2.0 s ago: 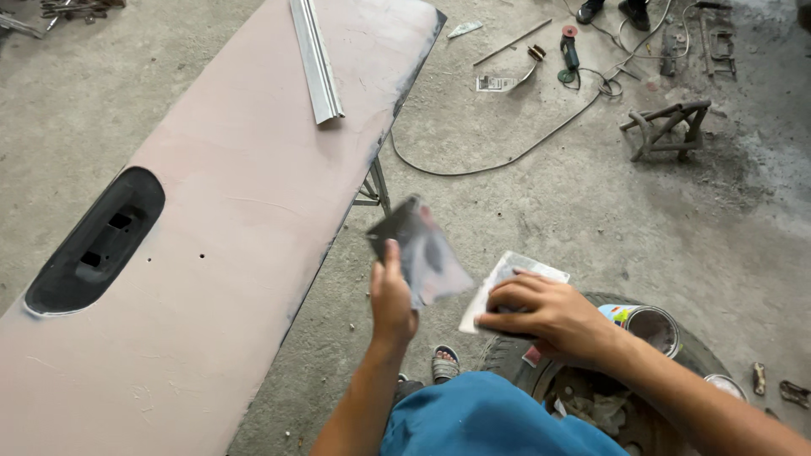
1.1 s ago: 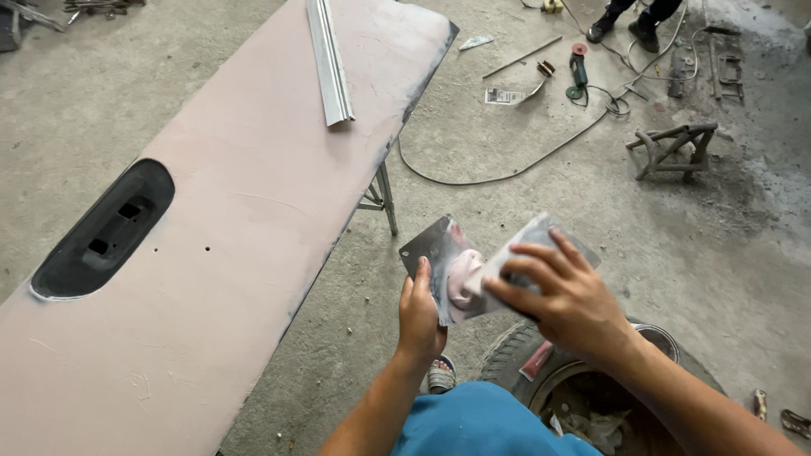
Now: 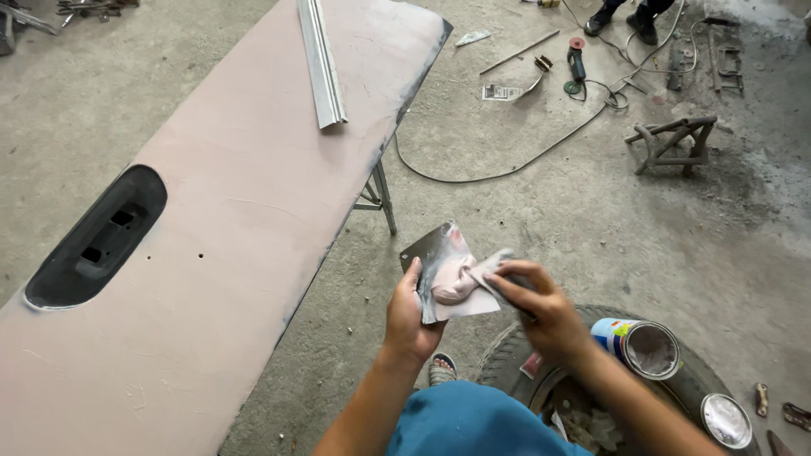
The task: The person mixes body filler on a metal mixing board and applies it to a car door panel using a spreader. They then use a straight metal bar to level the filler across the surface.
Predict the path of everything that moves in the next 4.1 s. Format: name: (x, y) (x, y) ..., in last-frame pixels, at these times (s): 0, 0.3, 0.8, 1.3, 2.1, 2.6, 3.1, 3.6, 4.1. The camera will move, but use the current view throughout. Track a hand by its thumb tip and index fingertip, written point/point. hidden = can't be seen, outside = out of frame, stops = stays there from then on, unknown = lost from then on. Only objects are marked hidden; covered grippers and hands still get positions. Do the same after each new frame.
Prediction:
metal mixing board: (449, 272) (444, 269) (455, 271) (428, 275) (432, 272) (393, 275) (352, 289) (10, 422) (93, 327)
metal filler spreader: (503, 284) (538, 262) (506, 263) (508, 314) (497, 260) (451, 313) (418, 275) (388, 119) (156, 307)
left hand: (419, 260)/(450, 252) (413, 259)/(436, 254) (439, 266)/(452, 278) (399, 265)/(421, 256) (407, 268)/(423, 270) (357, 268)/(381, 271) (309, 300)/(350, 283) outside (54, 360)/(71, 334)
right hand: (510, 293)/(484, 279) (519, 298)/(491, 284) (502, 302)/(458, 294) (518, 330)/(503, 314) (497, 298)/(454, 289) (463, 334)/(424, 339) (430, 287)/(400, 285) (390, 124)/(378, 100) (204, 297)/(128, 332)

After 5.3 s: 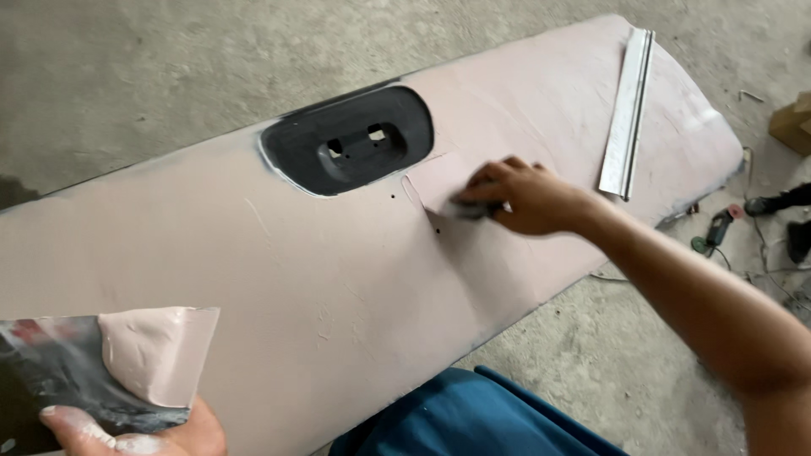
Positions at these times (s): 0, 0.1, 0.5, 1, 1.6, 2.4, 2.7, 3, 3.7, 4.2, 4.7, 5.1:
metal mixing board: (101, 377) (117, 368) (282, 293) (249, 292) (180, 327) (154, 399) (179, 408) (244, 393) (236, 351) (234, 347) (257, 336) (255, 348)
metal filler spreader: (469, 206) (493, 253) (511, 309) (422, 276) (383, 271) (333, 202) (396, 360) (463, 401) (434, 227) (426, 253) (517, 348) (453, 161)
left hand: (149, 338)/(43, 351) (125, 339)/(62, 320) (247, 315)/(251, 267) (216, 322)/(223, 272) (134, 366)/(148, 309) outside/(110, 379) outside/(134, 385) (207, 432)/(214, 362) (187, 393)/(211, 328) (186, 383)/(209, 324) (212, 367)/(228, 311) (210, 378)/(223, 321)
right hand: (492, 218)/(455, 205) (515, 265)/(468, 246) (541, 336)/(483, 299) (440, 294)/(384, 281) (415, 279)/(376, 264) (353, 212)/(333, 202) (429, 381)/(377, 344) (495, 427)/(432, 384) (443, 240)/(410, 222) (458, 262)/(416, 242) (551, 370)/(490, 337) (476, 164)/(452, 154)

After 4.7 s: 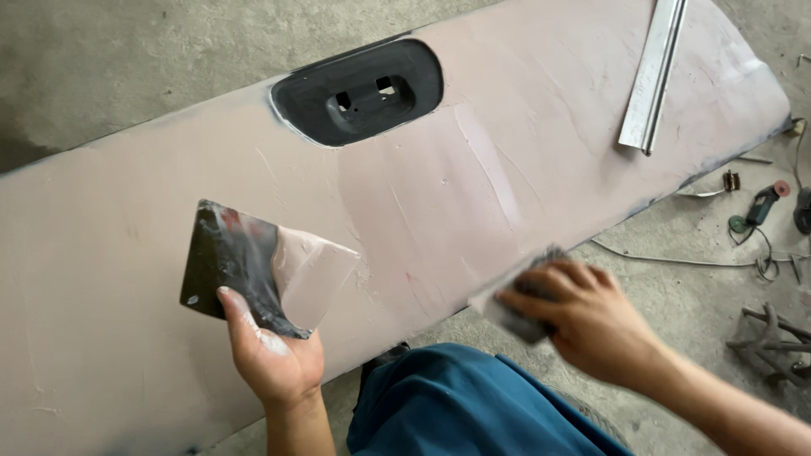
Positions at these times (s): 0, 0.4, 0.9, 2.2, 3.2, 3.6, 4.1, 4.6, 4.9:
metal mixing board: (264, 269) (261, 278) (286, 270) (290, 281) (286, 275) (347, 265) (411, 293) (204, 434) (124, 401)
metal filler spreader: (522, 298) (464, 111) (510, 284) (461, 246) (471, 120) (558, 271) (592, 295) (354, 326) (232, 333)
left hand: (220, 291)/(237, 245) (219, 299)/(232, 253) (245, 290)/(255, 243) (244, 310)/(259, 256) (247, 297)/(259, 255) (310, 286)/(319, 238) (379, 308)/(383, 270) outside/(149, 417) (65, 416)/(70, 384)
right hand: (556, 319)/(495, 287) (487, 114)/(462, 104) (531, 311)/(488, 282) (497, 269)/(447, 242) (494, 124)/(468, 117) (577, 298)/(539, 272) (608, 321)/(586, 277) (362, 318)/(342, 289) (242, 320)/(220, 291)

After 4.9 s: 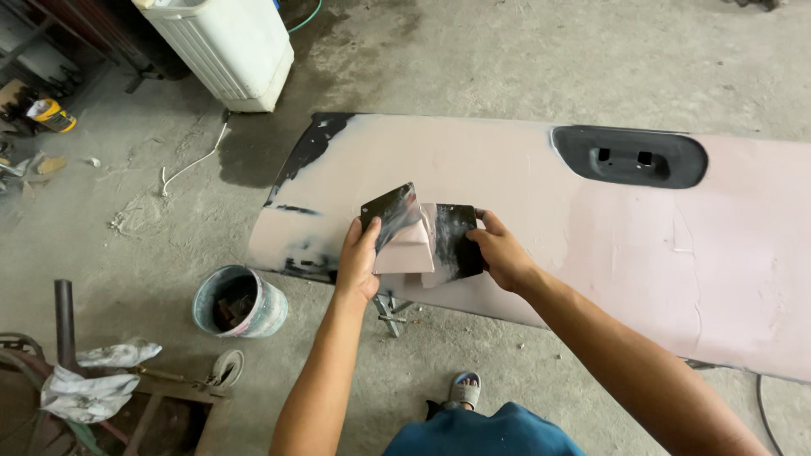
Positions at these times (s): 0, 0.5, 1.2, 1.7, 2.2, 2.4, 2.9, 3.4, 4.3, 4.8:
metal mixing board: (399, 229) (603, 182) outside outside outside stops
metal filler spreader: (452, 243) (679, 230) outside outside stops
straight metal bar: outside outside outside outside outside outside outside outside (713, 186) (717, 229)
left hand: (376, 217)/(378, 209) (579, 163)/(592, 152) outside outside outside outside (670, 94)/(665, 57) (540, 128)/(543, 92) (578, 184)/(578, 176) (574, 226)/(575, 216)
right hand: (472, 232)/(466, 213) (711, 233)/(723, 210) outside outside outside outside outside outside (710, 197)/(694, 188) (720, 238)/(699, 228)

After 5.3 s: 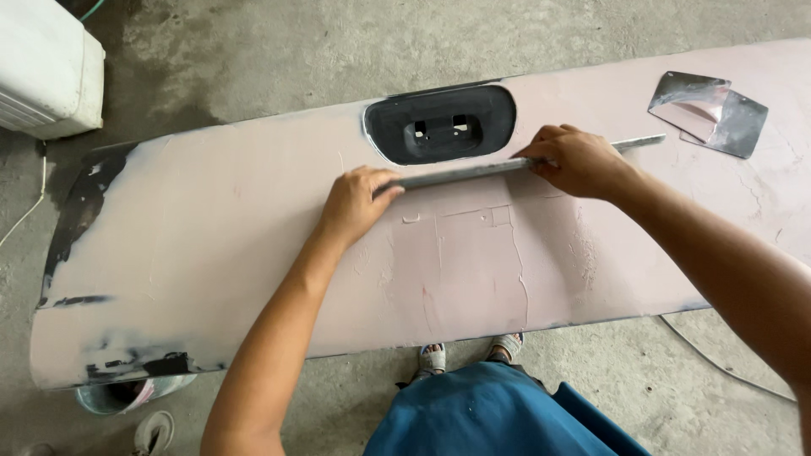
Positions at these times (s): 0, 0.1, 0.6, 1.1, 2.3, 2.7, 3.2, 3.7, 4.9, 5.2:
straight metal bar: (520, 163) (522, 185) (494, 154) (507, 192) (539, 343) (566, 315) (510, 151) (510, 167) (579, 330) (588, 204)
left hand: (402, 194)/(398, 179) (405, 215)/(403, 201) (374, 179)/(375, 167) (386, 220)/(385, 205) (407, 374)/(415, 358) (405, 341)/(408, 323) (393, 173)/(392, 164) (392, 189)/(390, 176) (415, 357)/(415, 335) (452, 228)/(448, 213)
right hand: (531, 168)/(520, 161) (537, 186)/(524, 179) (509, 162)/(496, 152) (526, 192)/(511, 187) (559, 358)/(536, 333) (584, 325)/(551, 298) (529, 157)/(517, 148) (525, 174)/(512, 162) (600, 342)/(580, 323) (609, 212)/(597, 203)

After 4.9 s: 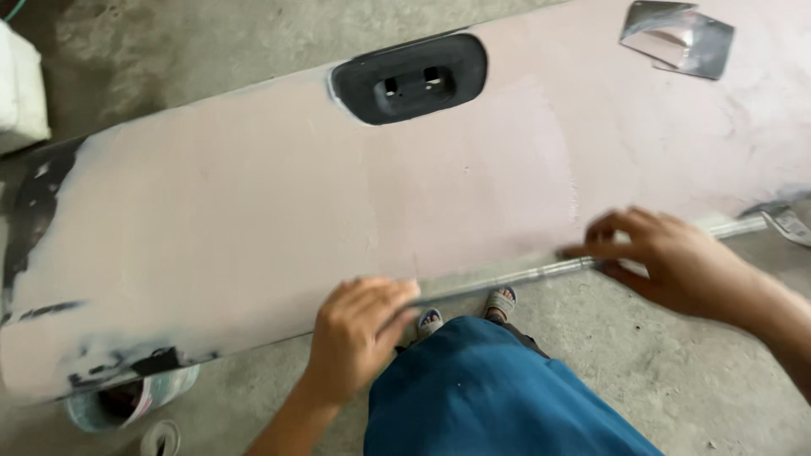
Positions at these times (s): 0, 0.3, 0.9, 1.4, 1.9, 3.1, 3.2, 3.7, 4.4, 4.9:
straight metal bar: (577, 262) (574, 137) (636, 75) (654, 67) (674, 156) (631, 59) (629, 55) (620, 82) (651, 251) (676, 121)
left hand: (415, 310)/(413, 288) (439, 177)/(433, 162) (508, 68)/(505, 58) (526, 66)/(520, 56) (528, 192)/(531, 176) (506, 61)/(503, 55) (509, 60)/(505, 54) (496, 90)/(496, 78) (534, 311)/(537, 288) (522, 121)/(516, 109)
right hand: (596, 274)/(575, 259) (595, 145)/(582, 139) (645, 94)/(638, 80) (661, 82)/(652, 70) (680, 173)/(651, 155) (633, 74)/(624, 64) (635, 72)/(624, 61) (630, 94)/(616, 83) (667, 275)/(629, 249) (670, 148)/(653, 123)

